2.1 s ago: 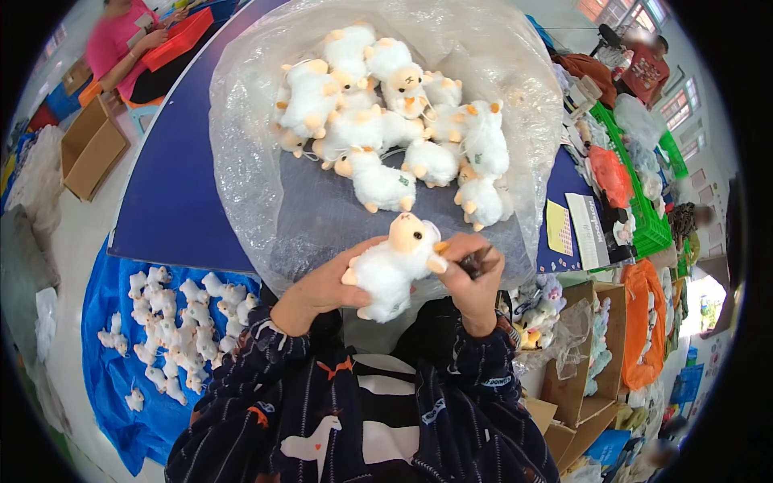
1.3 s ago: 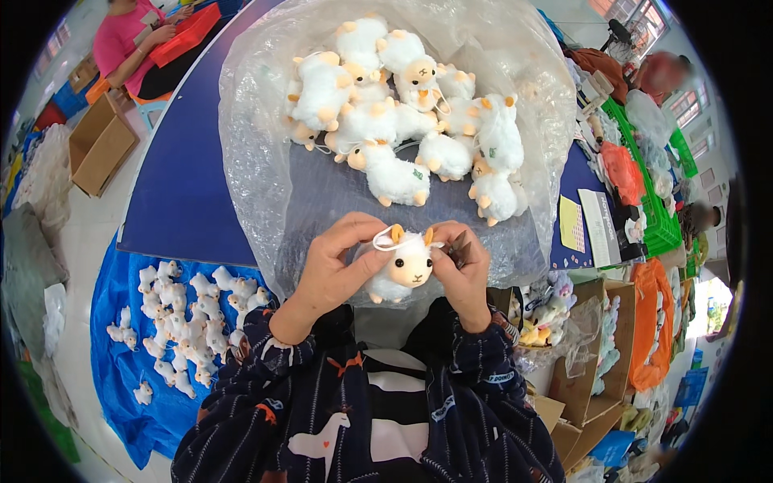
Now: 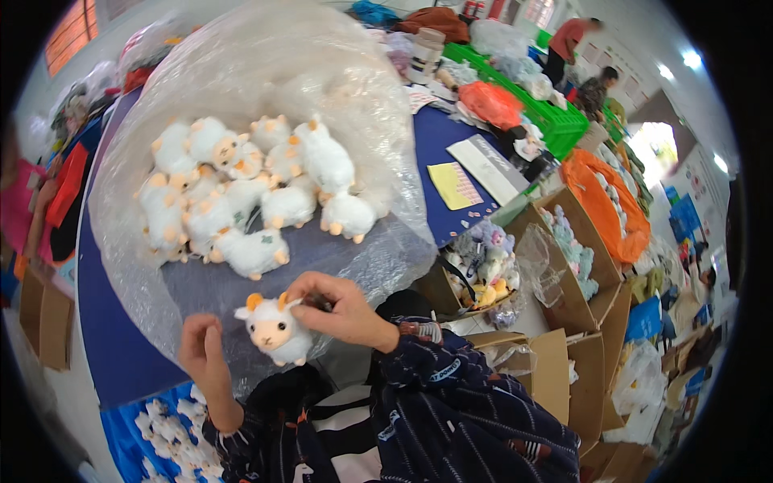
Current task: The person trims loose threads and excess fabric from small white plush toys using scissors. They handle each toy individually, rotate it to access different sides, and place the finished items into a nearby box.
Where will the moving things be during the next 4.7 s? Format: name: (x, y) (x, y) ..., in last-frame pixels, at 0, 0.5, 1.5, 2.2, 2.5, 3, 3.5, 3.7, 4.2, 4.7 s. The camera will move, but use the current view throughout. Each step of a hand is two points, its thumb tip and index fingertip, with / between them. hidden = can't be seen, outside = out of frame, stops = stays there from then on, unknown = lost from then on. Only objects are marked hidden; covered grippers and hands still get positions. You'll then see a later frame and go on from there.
white plush sheep: (275, 328) (273, 340) (285, 328) (272, 295) (264, 295) (271, 299) (289, 305) (291, 309) (270, 305) (265, 305)
dark thread snips: (316, 299) (295, 309) (319, 296) (325, 298) (322, 308) (334, 310) (343, 298) (346, 303) (328, 318) (323, 323)
left hand: (212, 330)/(213, 319) (230, 332)/(231, 331) (288, 347)/(268, 314) (280, 303)/(265, 285) (271, 298)/(256, 278) (277, 306)/(260, 283) (302, 327)/(271, 293) (303, 332)/(272, 295) (274, 329)/(268, 302) (283, 332)/(266, 305)
right hand: (298, 315)/(292, 304) (280, 320)/(279, 309) (296, 300)/(292, 298) (303, 306)/(302, 292) (298, 318)/(298, 296) (309, 319)/(307, 297) (314, 306)/(312, 293) (318, 311)/(317, 297) (307, 329)/(303, 318) (300, 325)/(296, 317)

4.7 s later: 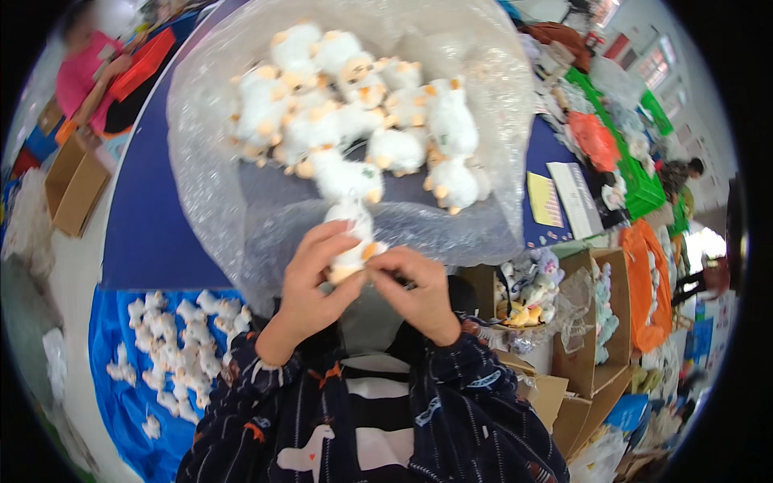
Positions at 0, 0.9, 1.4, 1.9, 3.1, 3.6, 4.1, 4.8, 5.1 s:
white plush sheep: (350, 238) (319, 222) (341, 218) (350, 210) (337, 228) (351, 230) (350, 224) (355, 222) (349, 217)
dark thread snips: (400, 279) (392, 202) (421, 215) stops
left hand: (357, 273)/(353, 238) (297, 215)/(296, 184) (321, 219)/(317, 182) (343, 234)/(340, 207) (344, 262)/(342, 235) (349, 265)/(356, 247) (346, 257)/(352, 236) (352, 254)/(363, 239) (348, 247)/(357, 230)
right hand: (377, 273)/(378, 262) (396, 221)/(404, 197) (596, 244)/(599, 241) (610, 263)/(606, 257) (366, 261)/(373, 256) (360, 263)/(365, 262) (355, 257)/(366, 262) (360, 257)/(370, 259) (359, 247)/(368, 249)

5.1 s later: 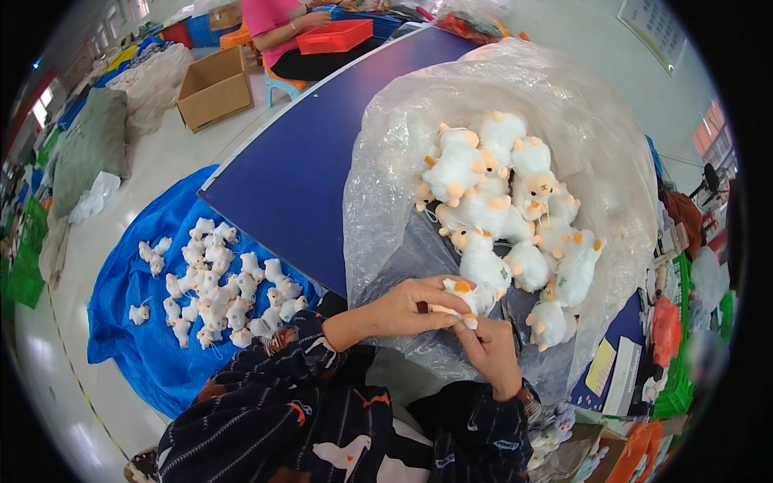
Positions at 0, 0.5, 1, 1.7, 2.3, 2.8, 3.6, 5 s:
wooden-handled awl: hidden hidden hidden hidden hidden hidden (542, 348) (549, 362)
left hand: (451, 324)/(466, 314) (450, 322)/(464, 317) (432, 306)/(441, 298) (434, 304)/(441, 297) (428, 299)/(433, 292) (431, 305)/(442, 297) (450, 327)/(470, 263) (451, 323)/(459, 308)
right hand: (456, 327)/(460, 332) (450, 331)/(461, 338) (443, 319)/(452, 328) (448, 318)/(452, 327) (445, 315)/(452, 321) (445, 321)/(453, 332) (539, 362)/(542, 348) (470, 334)/(481, 326)

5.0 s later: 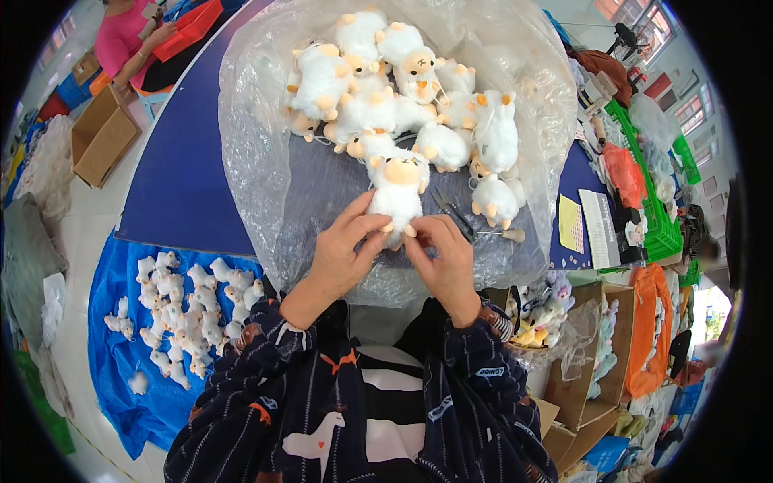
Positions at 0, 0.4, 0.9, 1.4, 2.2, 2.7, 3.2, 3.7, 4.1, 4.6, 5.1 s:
white plush sheep: (396, 193) (390, 209) (373, 221) (142, 333) hidden hidden hidden hidden hidden hidden hidden
white plush sheep: (374, 149) (374, 149) (374, 149) (394, 164) (381, 209) (380, 210) (376, 209) (389, 234) (393, 250) (380, 241) (383, 236)
left hand: (385, 235)/(384, 217) (390, 239)/(371, 190) (366, 231)/(350, 199) (302, 228)/(341, 216) (374, 213)/(378, 198) (379, 217)/(375, 197) (369, 212)/(367, 199) (388, 260)/(383, 222) (389, 270)/(389, 227) (380, 260)/(378, 218) (371, 258)/(382, 228)
right hand: (409, 238)/(415, 225) (411, 236)/(414, 226) (388, 269)/(392, 252) (420, 192)/(427, 182) (418, 249)/(423, 243) (406, 257)/(406, 253) (432, 241)/(439, 225) (422, 235)/(423, 217) (421, 237)/(418, 233) (408, 258)/(407, 239) (431, 252)/(424, 237)

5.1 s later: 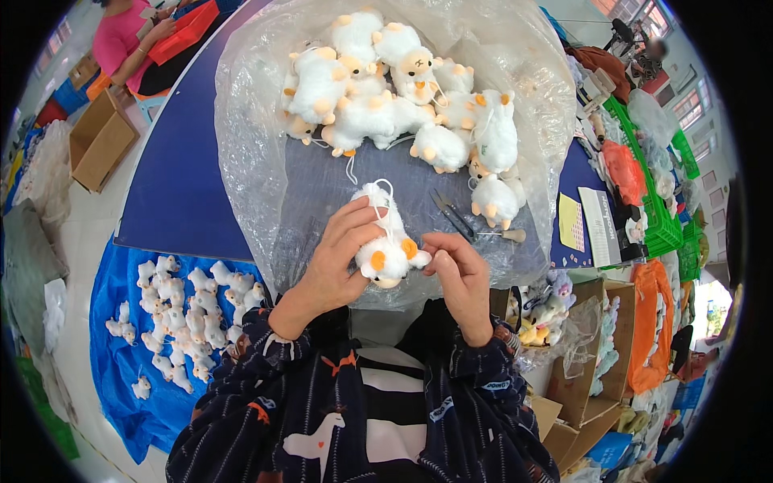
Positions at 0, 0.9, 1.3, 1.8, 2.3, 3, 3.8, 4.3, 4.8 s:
white plush sheep: (383, 239) (377, 224) (249, 236) hidden hidden hidden hidden hidden hidden
white plush sheep: (495, 200) (495, 200) (495, 200) (492, 188) (388, 222) (397, 239) (398, 239) (387, 231) (363, 223)
left hand: (371, 261)/(381, 231) (344, 229)/(361, 206) (216, 254)/(228, 182) (350, 262)/(375, 246) (371, 239)/(384, 219) (391, 267)/(385, 225) (397, 270)/(384, 224) (382, 259)/(368, 216) (366, 239)/(356, 205)
right hand: (431, 255)/(424, 239) (412, 266)/(427, 226) (414, 269)/(429, 240) (492, 211)/(511, 183) (419, 264)/(398, 238) (426, 229)/(422, 222) (500, 245)/(507, 231) (455, 237)/(463, 218) (449, 221)/(454, 214)

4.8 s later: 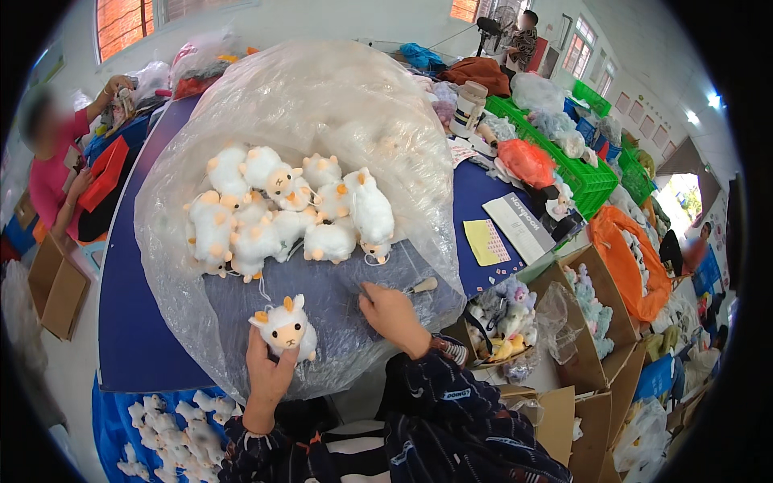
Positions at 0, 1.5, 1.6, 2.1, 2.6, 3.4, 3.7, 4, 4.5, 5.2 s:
white plush sheep: (286, 330) (313, 340) (314, 339) (282, 325) (283, 323) (282, 333) (284, 330) stops
dark thread snips: (366, 293) (340, 333) (340, 333) (367, 298) (355, 300) (355, 300) (355, 300) (355, 300) (348, 298) (324, 342)
left hand: (293, 343)/(276, 317) (320, 361)/(300, 327) (320, 361)/(301, 327) (284, 334)/(279, 311) (281, 322)/(283, 304) (258, 314)/(279, 304) (266, 321)/(283, 308) (269, 322)/(281, 309) (258, 318)/(277, 305) (259, 317)/(276, 306)
right hand: (362, 298)/(365, 290) (344, 343)/(343, 326) (343, 341)/(342, 325) (367, 300)/(372, 283) (316, 348)/(315, 336) (318, 353)/(315, 331) (327, 344)/(325, 337) (325, 345)/(330, 340) (359, 310)/(358, 299) (331, 351)/(322, 329)

